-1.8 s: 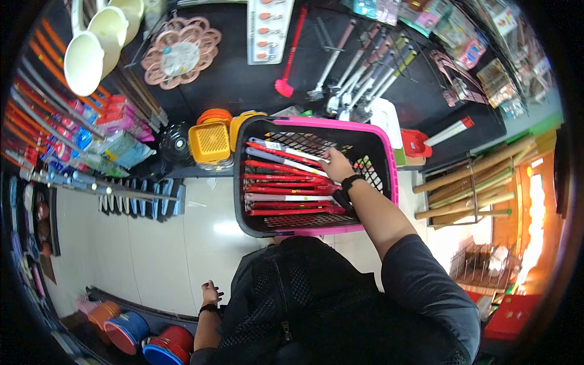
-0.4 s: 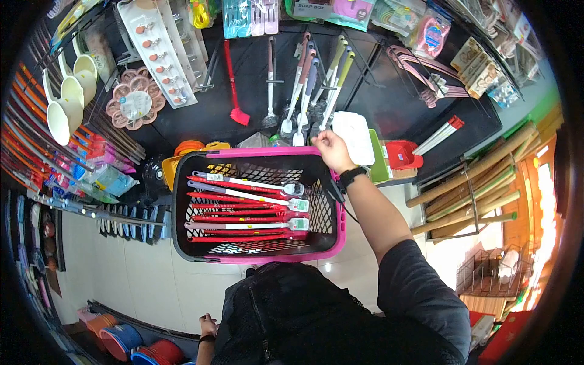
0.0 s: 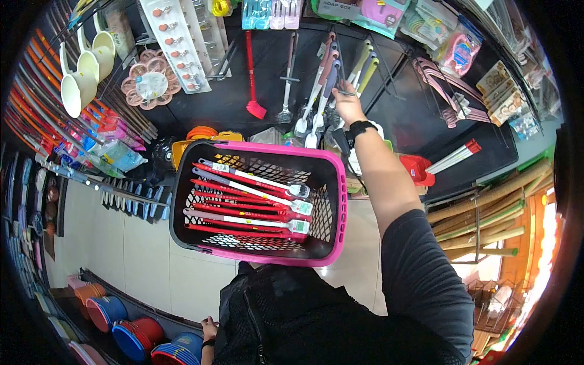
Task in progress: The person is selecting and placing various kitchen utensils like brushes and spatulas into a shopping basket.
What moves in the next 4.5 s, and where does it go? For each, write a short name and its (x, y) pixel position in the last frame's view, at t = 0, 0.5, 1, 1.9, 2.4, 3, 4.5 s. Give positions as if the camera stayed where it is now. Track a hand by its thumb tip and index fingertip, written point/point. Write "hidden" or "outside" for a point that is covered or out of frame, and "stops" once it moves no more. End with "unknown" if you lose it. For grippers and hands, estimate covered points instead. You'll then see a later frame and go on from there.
purple and white brush: (324, 102) (323, 112) (329, 124) (421, 187) (258, 219) (242, 231) (234, 236)
left hand: (212, 316)/(210, 317) (216, 325)/(216, 328) (210, 306)/(209, 307) (191, 277)/(190, 278) (176, 275)/(176, 277) (164, 278)/(165, 281) (166, 258)/(166, 261)
right hand: (333, 90)/(339, 82) (324, 95)/(332, 89) (336, 118)/(344, 108) (467, 229)/(502, 178) (236, 231)/(226, 208) (209, 238)/(202, 226) (276, 243)/(281, 247)

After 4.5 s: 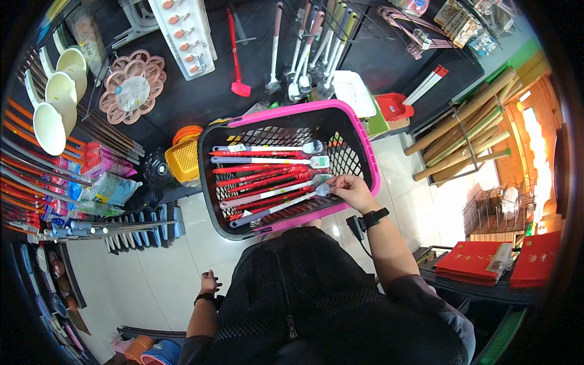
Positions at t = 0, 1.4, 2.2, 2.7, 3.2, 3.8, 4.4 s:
pink and white brush: (302, 62) (302, 62) (303, 57) (305, 64) (322, 74) (367, 87) (417, 96)
left hand: (210, 269)/(209, 272) (263, 289)/(262, 293) (282, 310)/(283, 312) (287, 310)/(285, 311) (280, 299)/(278, 301) (269, 292)/(266, 296) (235, 277)/(234, 279)
right hand: (332, 189)/(339, 191) (351, 104)/(352, 109) (317, 32)/(319, 24) (319, 35)/(319, 33) (337, 58)/(336, 52) (387, 81)/(385, 71) (444, 97)/(444, 69)

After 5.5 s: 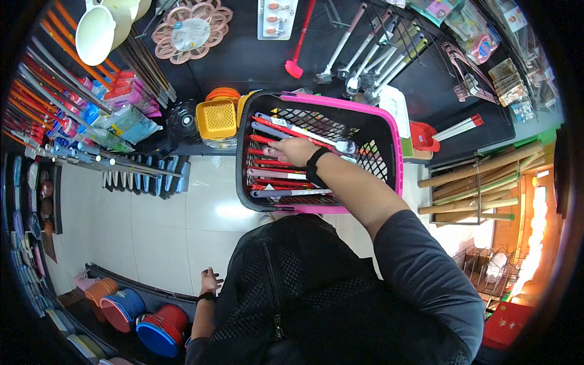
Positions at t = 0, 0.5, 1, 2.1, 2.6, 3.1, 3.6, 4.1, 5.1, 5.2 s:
purple and white brush: (369, 58) (369, 58) (369, 58) (369, 58) (369, 58) (372, 56) (373, 61) (379, 81) (451, 117) (464, 117)
left hand: (210, 266)/(210, 269) (210, 280)/(210, 283) (209, 275)/(209, 277) (228, 209)/(226, 208) (279, 212)/(245, 207) (284, 210)/(245, 207) (284, 209)/(246, 207) (283, 208)/(248, 207) (255, 226)/(231, 215) (246, 226)/(223, 216)
right hand: (275, 156)/(273, 148) (266, 159)/(265, 152) (286, 156)/(289, 152) (392, 163)/(393, 162) (402, 86)/(401, 78) (387, 35)/(393, 28) (389, 41)/(387, 40) (401, 71)/(399, 65) (471, 121)/(474, 110) (485, 124)/(488, 112)

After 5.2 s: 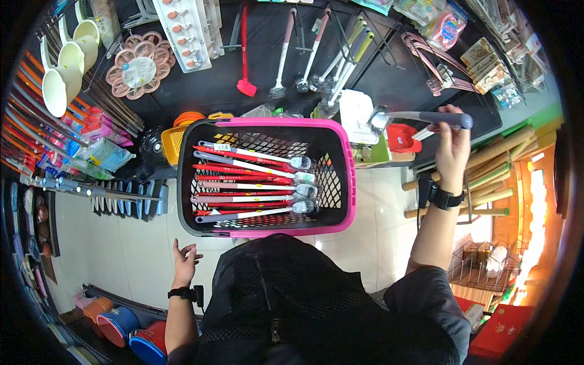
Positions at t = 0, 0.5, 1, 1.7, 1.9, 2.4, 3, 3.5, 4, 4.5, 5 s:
purple and white brush: (419, 117) (350, 128) (256, 173) (257, 171) (258, 173) (249, 176) (254, 176) stops
long green-handled brush: (347, 75) (347, 75) (347, 75) (347, 75) (347, 75) (347, 75) (347, 75) (347, 75) (347, 71) (351, 80) (374, 112)
left hand: (193, 250)/(175, 240) (170, 251)/(157, 244) (161, 269)/(151, 265) (168, 282)/(158, 279) (167, 278)/(157, 275) (160, 248)/(153, 241) (200, 230)/(177, 208) (214, 239)/(173, 208) stops
right hand: (441, 123)/(446, 106) (356, 120)/(349, 81) (219, 175)/(206, 161) (210, 176)/(208, 164) (212, 176)/(210, 161) (268, 191)/(275, 174) (332, 187)/(340, 173) (351, 153)/(355, 141) (360, 60)/(369, 54) (364, 64)/(364, 61) (387, 94)/(387, 90)

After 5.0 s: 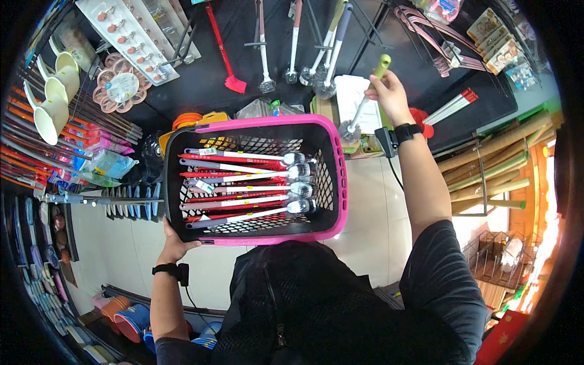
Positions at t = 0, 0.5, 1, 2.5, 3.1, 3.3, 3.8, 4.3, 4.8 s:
long green-handled brush: (367, 97) (435, 148) (271, 191) (226, 205) stops
left hand: (203, 243)/(165, 216) (202, 242)/(164, 216) (198, 242)/(163, 215) (198, 243)/(163, 215) (198, 243)/(163, 215) (198, 242)/(163, 214) (200, 242)/(170, 236) (217, 240)/(186, 242) (217, 240)/(184, 243)
right hand: (375, 77)/(376, 72) (474, 148)/(486, 132) (235, 211)/(234, 183) (236, 210)/(236, 190) (306, 209)/(308, 194) (318, 203)/(319, 187) (360, 175)/(359, 163) (372, 109)/(371, 95) (345, 31)/(354, 22)

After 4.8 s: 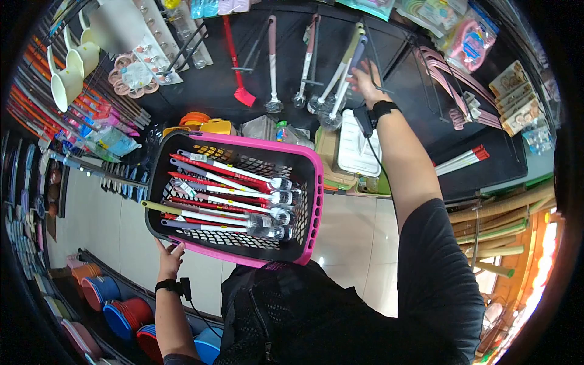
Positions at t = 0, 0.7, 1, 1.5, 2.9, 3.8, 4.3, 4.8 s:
long purple-handled brush: (346, 80) (344, 112) (357, 133) (392, 202) (208, 168) (210, 173) stops
left hand: (182, 244)/(154, 237) (183, 244)/(155, 237) (182, 245)/(156, 237) (150, 227)/(134, 214) (159, 234)/(145, 200) stops
right hand: (353, 69)/(368, 60) (356, 93)/(362, 91) (367, 123)/(372, 114) (419, 251)/(449, 207) (167, 171)/(164, 155) (239, 189)/(251, 171) (315, 123)/(331, 109) (347, 67)/(364, 62)

